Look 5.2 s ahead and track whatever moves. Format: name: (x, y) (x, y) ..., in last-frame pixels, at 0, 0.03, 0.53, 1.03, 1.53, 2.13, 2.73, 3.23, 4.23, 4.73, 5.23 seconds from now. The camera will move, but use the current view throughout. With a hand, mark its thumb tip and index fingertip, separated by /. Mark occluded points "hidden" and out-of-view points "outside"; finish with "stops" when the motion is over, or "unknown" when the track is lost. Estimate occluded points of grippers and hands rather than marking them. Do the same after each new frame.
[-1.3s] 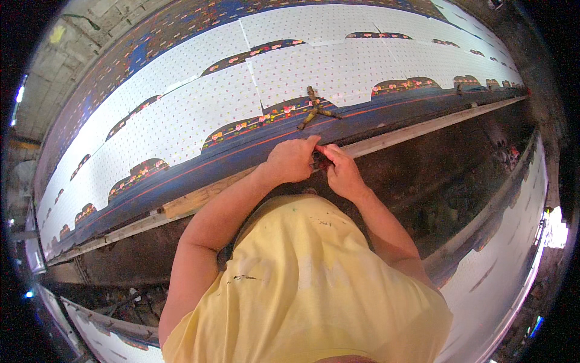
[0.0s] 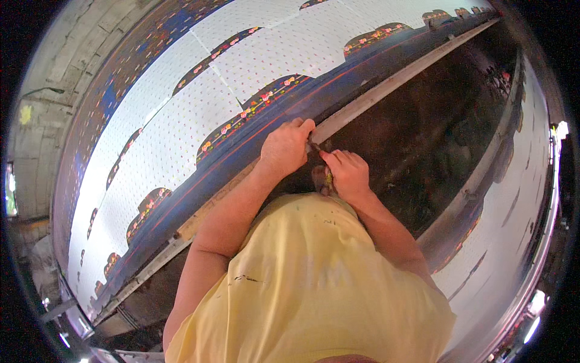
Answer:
three-way metal socket wrench: (326, 165) (325, 166) (332, 159) (334, 162) (328, 160) (329, 161) (326, 158) (329, 155) (369, 172) (371, 136) (391, 120)
wooden plank with lettering: (213, 201) (213, 201) (213, 201) (213, 201) (213, 201) (213, 201) (213, 201) (213, 201) (217, 193) (225, 188) (175, 187)
left hand: (301, 145)/(308, 132) (301, 144)/(308, 132) (303, 140)/(309, 129) (302, 143)/(310, 128) (304, 145)/(311, 128) (303, 145)/(311, 130) (305, 146)/(312, 130) (305, 143)/(311, 128) (303, 149)/(291, 134) (298, 163)/(289, 146) (249, 153)/(200, 120)
right hand: (325, 167)/(323, 155) (326, 166)/(323, 154) (327, 152)/(319, 150) (327, 165)/(329, 156) (330, 162)/(329, 149) (320, 155)/(320, 152) (329, 148)/(319, 157) (335, 143)/(316, 153) (362, 162)/(361, 158) (361, 135)/(360, 116) (377, 117)/(371, 104)

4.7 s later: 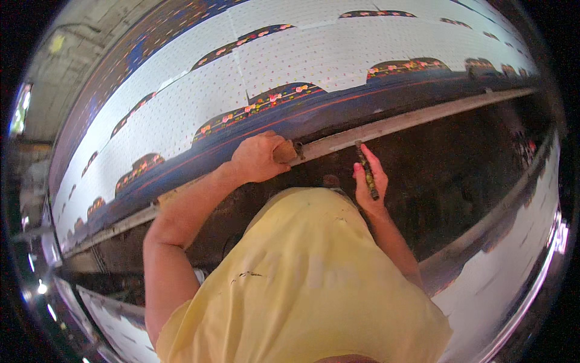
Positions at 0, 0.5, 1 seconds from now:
three-way metal socket wrench: (366, 169) (393, 158) (406, 117)
wooden plank with lettering: (204, 180) (155, 168) (197, 95)
left hand: (286, 173)/(282, 154) (220, 159)/(183, 117) (215, 117)/(192, 105)
right hand: (357, 164)/(362, 145) (381, 150)/(379, 136) (394, 111)/(393, 94)

